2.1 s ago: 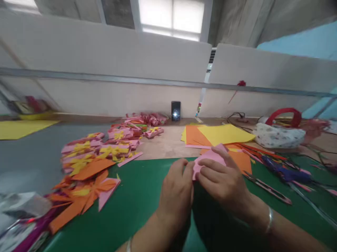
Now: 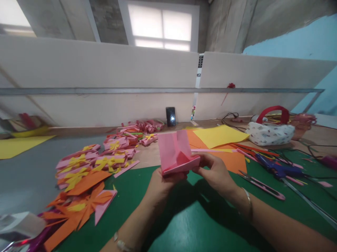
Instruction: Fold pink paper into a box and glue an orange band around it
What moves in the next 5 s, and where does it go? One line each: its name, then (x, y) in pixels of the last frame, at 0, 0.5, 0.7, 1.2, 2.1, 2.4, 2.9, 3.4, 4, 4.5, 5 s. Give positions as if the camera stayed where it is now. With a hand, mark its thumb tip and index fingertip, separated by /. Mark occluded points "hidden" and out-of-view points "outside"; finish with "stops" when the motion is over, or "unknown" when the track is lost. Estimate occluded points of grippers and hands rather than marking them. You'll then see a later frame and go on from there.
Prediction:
folded pink paper: (176, 153) (176, 153) (176, 154) (175, 153) (182, 178) (182, 178) (179, 171) (178, 168) (180, 171) (176, 167) (176, 169)
left hand: (187, 174)/(185, 168) (187, 172)/(185, 168) (185, 172)/(185, 167) (185, 171)/(183, 166) (183, 168)/(182, 168) (183, 168)/(181, 173) (183, 168)/(180, 175) (191, 174)/(189, 183) (185, 170)/(189, 168) (196, 178)/(194, 175) (181, 172)/(185, 175)
right hand: (192, 167)/(190, 156) (194, 166)/(193, 164) (194, 165)/(197, 160) (193, 163)/(194, 165) (192, 175)/(191, 173) (190, 172)/(190, 171) (191, 174)/(189, 173) (195, 172)/(195, 172) (191, 173)/(189, 170) (196, 170)/(195, 170) (190, 176)/(185, 171)

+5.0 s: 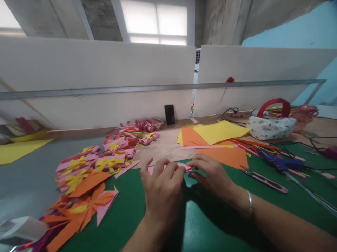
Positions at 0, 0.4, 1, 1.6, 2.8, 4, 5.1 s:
folded pink paper: (176, 167) (177, 170) (166, 156) (165, 156) (180, 158) (184, 152) (182, 162)
left hand: (181, 170)/(186, 173) (183, 168)/(187, 172) (181, 171)/(182, 165) (183, 170)/(180, 171) (181, 166)/(184, 166) (179, 168)/(177, 172) (181, 181)/(181, 158)
right hand: (190, 173)/(186, 169) (190, 172)/(190, 178) (187, 174)/(185, 174) (186, 176)/(183, 177) (190, 175)/(187, 170) (195, 161)/(195, 141) (190, 179)/(189, 177)

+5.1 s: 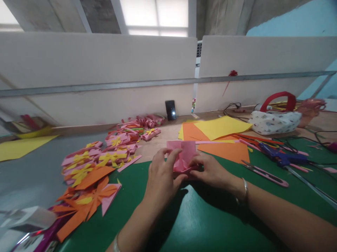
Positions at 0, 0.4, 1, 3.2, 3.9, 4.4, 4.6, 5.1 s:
folded pink paper: (183, 156) (183, 164) (182, 167) (181, 161) (181, 162) (179, 163) stops
left hand: (182, 175)/(182, 153) (183, 168)/(181, 168) (182, 172)/(179, 169) (173, 180)/(172, 188) (173, 181)/(175, 175) (175, 184)/(174, 177) (179, 183)/(175, 174) (180, 184)/(173, 178)
right hand: (190, 172)/(189, 171) (193, 172)/(187, 170) (190, 174)/(187, 172) (186, 177)/(187, 181) (195, 174)/(184, 154) (191, 173)/(184, 159) (189, 173)/(184, 160) (187, 181)/(182, 154)

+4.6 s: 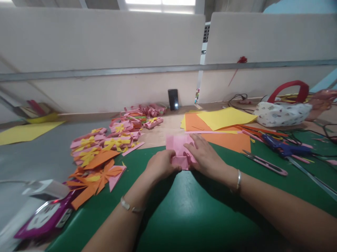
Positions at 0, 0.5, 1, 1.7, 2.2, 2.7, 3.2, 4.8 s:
folded pink paper: (180, 150) (179, 151) (182, 151) (183, 144) (184, 143) (188, 137) (187, 143) (169, 132)
left hand: (180, 169)/(176, 161) (180, 170)/(174, 164) (180, 169)/(175, 162) (177, 165)/(182, 166) (179, 161)/(188, 153) (180, 142)/(190, 147) (180, 142)/(187, 142) (169, 141)/(174, 139)
right hand: (190, 160)/(185, 147) (187, 167)/(183, 142) (193, 162)/(186, 147) (186, 162)/(187, 165) (183, 166)/(182, 167) (187, 157)/(182, 161) (201, 138)/(198, 130) (195, 147)/(193, 132)

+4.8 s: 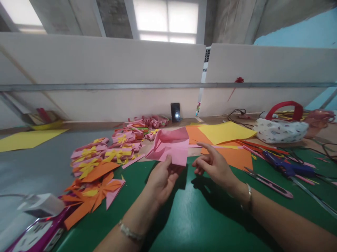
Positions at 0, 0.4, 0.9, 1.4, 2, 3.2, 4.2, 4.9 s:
folded pink paper: (172, 146) (182, 154) (179, 148) (181, 149) (182, 149) (182, 151) (178, 148) (184, 151)
left hand: (172, 155)/(177, 154) (183, 159)/(190, 158) (186, 162)/(188, 163) unknown
right hand: (197, 162)/(195, 146) (193, 169)/(186, 169) (188, 167)/(191, 169) (189, 165)/(195, 167) (190, 163)/(195, 167) (189, 166)/(188, 171) (190, 160)/(192, 166) (189, 163)/(193, 173)

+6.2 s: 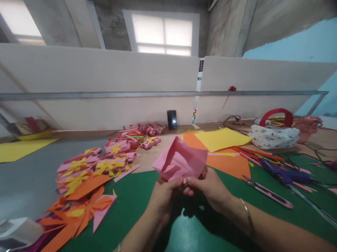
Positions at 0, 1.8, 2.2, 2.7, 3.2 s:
folded pink paper: (180, 161) (177, 181) (176, 194) (179, 197) (181, 197)
right hand: (183, 179)/(182, 176) (184, 194)/(184, 199) (189, 196)/(181, 200) (191, 189)/(190, 198) (193, 205)/(189, 199)

